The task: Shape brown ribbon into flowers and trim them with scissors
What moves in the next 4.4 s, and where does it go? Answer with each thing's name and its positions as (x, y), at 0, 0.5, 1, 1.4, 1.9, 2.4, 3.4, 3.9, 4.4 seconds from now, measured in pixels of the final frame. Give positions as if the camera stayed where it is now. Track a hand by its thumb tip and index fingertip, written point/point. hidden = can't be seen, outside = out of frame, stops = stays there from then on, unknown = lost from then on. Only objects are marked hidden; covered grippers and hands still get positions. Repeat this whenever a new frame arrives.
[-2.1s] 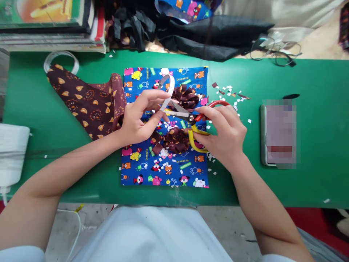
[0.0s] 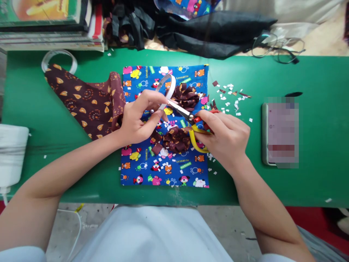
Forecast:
red and yellow handled scissors: (195, 120) (212, 110) (216, 107) stops
white tape roll: (166, 92) (148, 82) (148, 91) stops
small brown fabric petal: hidden (153, 134) (157, 130) (161, 127) (166, 122) (182, 130) (181, 127) (182, 131) (183, 126)
left hand: (164, 113)/(168, 105) (156, 98)/(158, 85) (162, 119)/(171, 107) (161, 135)/(170, 129) (166, 122)/(173, 114) (181, 131)/(182, 118) (178, 128)/(185, 120) (177, 129)/(184, 127) (180, 126)/(181, 127)
right hand: (191, 125)/(193, 114) (205, 114)/(211, 101) (212, 110)/(219, 98) (211, 111)/(218, 98) (212, 110)/(216, 99) (183, 132)/(183, 131) (182, 137)/(181, 127) (184, 131)/(185, 135) (187, 126)/(187, 127)

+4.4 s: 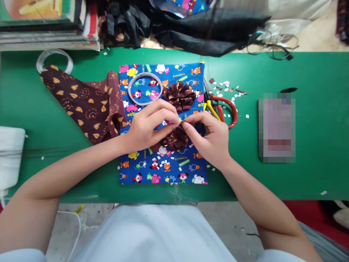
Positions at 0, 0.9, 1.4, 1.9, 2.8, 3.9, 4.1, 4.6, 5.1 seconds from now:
small brown fabric petal: (181, 123) (180, 118) (180, 118) (179, 119) (179, 121) (177, 116) (173, 113) (173, 116) (179, 113)
left hand: (177, 123)/(178, 124) (180, 122)/(175, 119) (180, 119)/(174, 116) (179, 118)/(173, 116) (178, 123)/(174, 126) (174, 117)/(172, 121) (171, 114)/(169, 119) (170, 116)/(170, 121) (174, 113)/(173, 118)
right hand: (184, 123)/(184, 125) (183, 119)/(181, 120) (182, 119)/(179, 119) (180, 121)/(177, 120) (180, 123)/(181, 126) (178, 119)/(180, 124) (176, 115)/(178, 122) (176, 117)/(177, 126) (180, 114)/(183, 122)

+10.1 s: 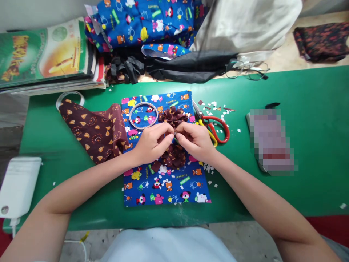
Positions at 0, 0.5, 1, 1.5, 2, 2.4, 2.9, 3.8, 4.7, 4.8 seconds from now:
small brown fabric petal: (175, 133) (175, 134) (175, 133) (176, 132) (176, 131) (174, 131) (170, 150) stops
left hand: (173, 134)/(173, 138) (175, 135)/(173, 139) (172, 133)/(170, 138) (168, 132)/(168, 134) (172, 133)/(173, 132) (173, 132)/(171, 135) (163, 135)/(170, 136) (161, 137)/(169, 138) (161, 136)/(168, 128) (161, 136)/(167, 127)
right hand: (176, 134)/(180, 139) (177, 135)/(180, 141) (177, 135)/(181, 140) (177, 133)/(179, 138) (175, 134)/(178, 136) (176, 132)/(179, 133) (180, 153)/(177, 155) (179, 155)/(176, 156) (194, 144)/(184, 147) (193, 140)/(186, 143)

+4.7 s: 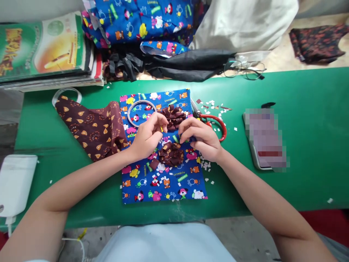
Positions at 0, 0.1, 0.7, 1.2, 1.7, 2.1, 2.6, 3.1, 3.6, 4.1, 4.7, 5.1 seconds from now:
red and yellow handled scissors: (201, 119) (201, 119) (202, 121) (201, 115) (196, 123) (186, 130) (182, 132) (182, 131) (182, 131) (182, 131) (197, 119) (205, 116)
white tape roll: (142, 114) (142, 114) (142, 114) (141, 113) (148, 108) (149, 110) (153, 112) (153, 113) (153, 113) (153, 113) (144, 113) (144, 116)
left hand: (160, 134)/(166, 126) (160, 133)/(165, 125) (163, 125)/(163, 125) (147, 125)/(147, 124) (151, 122)/(148, 112) (151, 124)/(151, 116) (152, 129)/(154, 124) (153, 129)/(154, 120) (154, 128)/(155, 118) (154, 128)/(155, 123) (146, 124)/(149, 113) (153, 150)/(158, 142)
right hand: (192, 142)/(182, 145) (191, 138)/(184, 140) (205, 126)/(210, 122) (206, 126)/(209, 118) (190, 127)/(204, 125) (183, 135)/(192, 126) (180, 134)/(189, 129) (181, 133)/(190, 133) (182, 132)/(192, 135) (182, 131)/(194, 137) (191, 123)/(204, 122) (198, 119)/(210, 118)

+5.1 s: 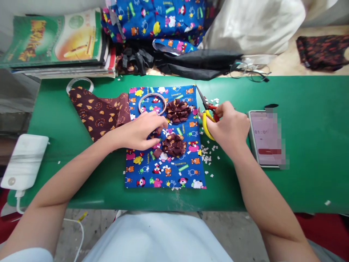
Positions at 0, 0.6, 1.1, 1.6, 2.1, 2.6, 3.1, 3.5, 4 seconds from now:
small brown fabric petal: (156, 135) (165, 132) (178, 126) (178, 127) (178, 126) (179, 124) (177, 128) (180, 134) (179, 127)
left hand: (158, 138)/(163, 131) (163, 136)/(167, 130) (180, 126)/(169, 119) (182, 130)/(171, 121) (178, 128)/(170, 120) (177, 125)/(172, 122) (178, 128)/(173, 118) (180, 134)/(178, 124) (179, 131)/(174, 119)
right hand: (203, 114)/(214, 114) (203, 118)/(213, 116) (193, 122)/(188, 123) (180, 126)/(179, 128) (179, 127)/(179, 127) (181, 125)/(182, 127) (179, 128)/(179, 131) (180, 133)/(181, 128) (179, 128)/(184, 125)

